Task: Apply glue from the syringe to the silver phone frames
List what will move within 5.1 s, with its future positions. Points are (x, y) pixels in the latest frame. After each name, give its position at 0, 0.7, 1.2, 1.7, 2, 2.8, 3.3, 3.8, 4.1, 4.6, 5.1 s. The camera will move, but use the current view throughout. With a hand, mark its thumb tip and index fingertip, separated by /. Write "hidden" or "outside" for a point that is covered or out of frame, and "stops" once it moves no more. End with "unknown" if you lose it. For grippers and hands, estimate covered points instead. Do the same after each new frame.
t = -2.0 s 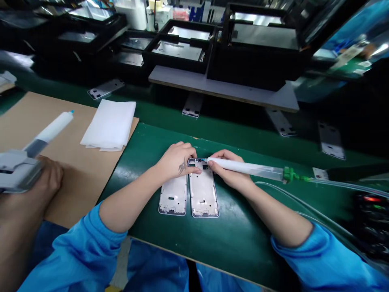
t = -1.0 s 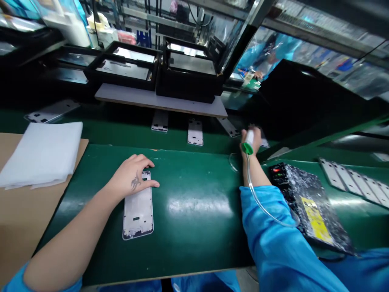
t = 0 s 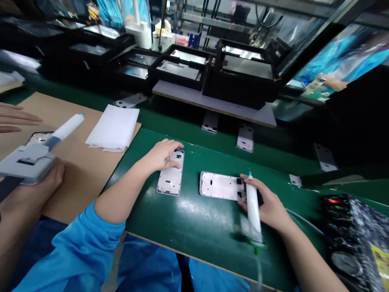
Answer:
white glue syringe with green cap: (253, 211) (246, 180) (238, 178) (235, 177) (236, 177) (238, 176) (240, 175) (241, 174) (241, 174) (240, 174) (237, 175)
silver phone frame: (222, 187) (203, 181) (200, 195) stops
left hand: (181, 166)/(183, 148) (196, 175)/(192, 154) (197, 179)/(193, 168) stops
right hand: (238, 200)/(243, 184) (215, 164)/(213, 149) (202, 173)/(206, 169) (200, 172)/(204, 168) (201, 172)/(205, 169) (203, 173)/(206, 171) (204, 173)/(208, 170) (205, 172)/(209, 170) (205, 171)/(209, 170) (204, 170)/(209, 169) (202, 171)/(206, 168)

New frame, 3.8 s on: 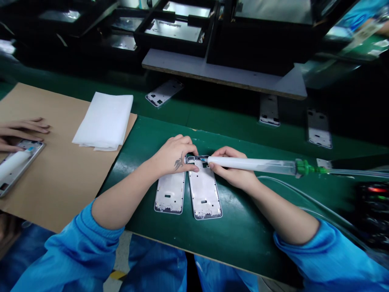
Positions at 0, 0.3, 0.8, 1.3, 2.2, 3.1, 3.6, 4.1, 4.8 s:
white glue syringe with green cap: (254, 165) (255, 164) (253, 165) (249, 166) (253, 164) (287, 123) (315, 124) (264, 198) (262, 177)
silver phone frame: (269, 110) (269, 110) (269, 110) (269, 110) (269, 110) (269, 110) (369, 99) (248, 169) (205, 187)
left hand: (200, 172)/(197, 158) (201, 172)/(196, 158) (201, 172)/(197, 158) (199, 171)/(197, 157) (199, 171)/(196, 158) (187, 160)/(181, 144) (183, 170)/(179, 150) (181, 158)/(179, 141) (190, 161)/(187, 140)
right hand: (209, 164)/(214, 161) (209, 163)/(214, 161) (208, 162)/(214, 159) (205, 162)/(210, 159) (208, 162)/(214, 160) (284, 112)/(302, 102) (311, 117)/(348, 114) (253, 183)/(259, 167) (229, 159)/(226, 140)

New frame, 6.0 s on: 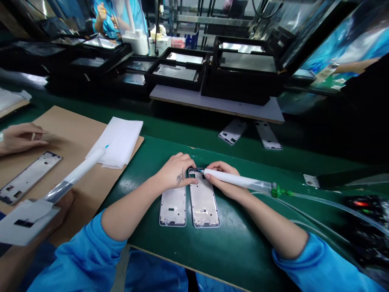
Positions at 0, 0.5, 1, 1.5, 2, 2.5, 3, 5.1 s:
white glue syringe with green cap: (240, 182) (240, 182) (241, 182) (244, 181) (246, 181) (247, 179) (244, 179) (297, 145)
silver phone frame: (233, 131) (233, 131) (233, 131) (233, 131) (233, 131) (233, 131) (233, 131) (302, 136)
left hand: (200, 184)/(195, 170) (200, 184)/(194, 170) (200, 184)/(195, 170) (200, 184)/(195, 170) (200, 183)/(195, 170) (201, 183)/(196, 170) (200, 184)/(195, 170) (191, 246)/(198, 208)
right hand: (204, 175)/(207, 171) (204, 175)/(207, 171) (205, 176)/(209, 173) (206, 176)/(210, 173) (207, 175)/(213, 174) (208, 172)/(214, 173) (208, 172)/(213, 172) (288, 142)/(318, 141)

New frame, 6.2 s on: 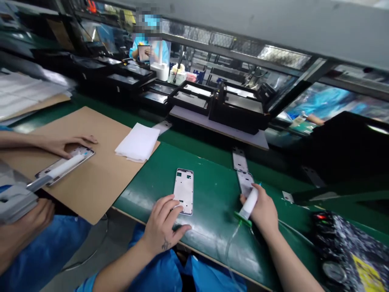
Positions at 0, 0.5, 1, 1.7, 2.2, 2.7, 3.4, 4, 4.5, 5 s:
white glue syringe with green cap: (249, 204) (241, 206) (233, 207) (244, 187) (247, 182) (242, 177) (239, 178) stops
silver phone frame: (246, 185) (231, 188) (216, 190) (207, 192) stops
left hand: (188, 225)/(182, 209) (191, 229)/(184, 211) (190, 192)/(188, 174) (209, 184)/(203, 169) (208, 186)/(202, 173) stops

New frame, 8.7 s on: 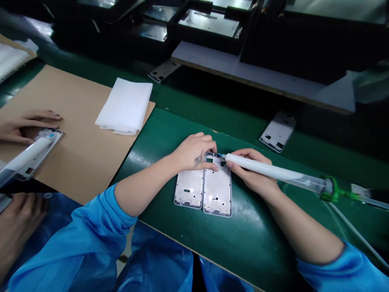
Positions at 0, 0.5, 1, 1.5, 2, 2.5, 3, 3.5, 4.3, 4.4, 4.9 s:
white glue syringe with green cap: (275, 173) (282, 173) (270, 187) (302, 144) (342, 154) (261, 207) (297, 170) (276, 169) (261, 169) stops
silver phone frame: (217, 187) (217, 187) (223, 183) (334, 120) stops
silver phone frame: (278, 131) (278, 131) (278, 131) (305, 132) (352, 140) (242, 192) (222, 188) stops
left hand: (219, 173)/(213, 155) (221, 173)/(214, 154) (219, 163)/(215, 145) (210, 149)/(201, 136) (195, 163)/(198, 139) (192, 147)/(199, 120) (212, 164)/(209, 132) (212, 168)/(206, 147) stops
right hand: (226, 161)/(231, 157) (228, 160)/(235, 159) (228, 165)/(230, 152) (301, 124)/(317, 120) (324, 149)/(366, 139) (245, 186)/(249, 174) (263, 153)/(254, 134) (225, 161)/(227, 154) (215, 159)/(218, 153) stops

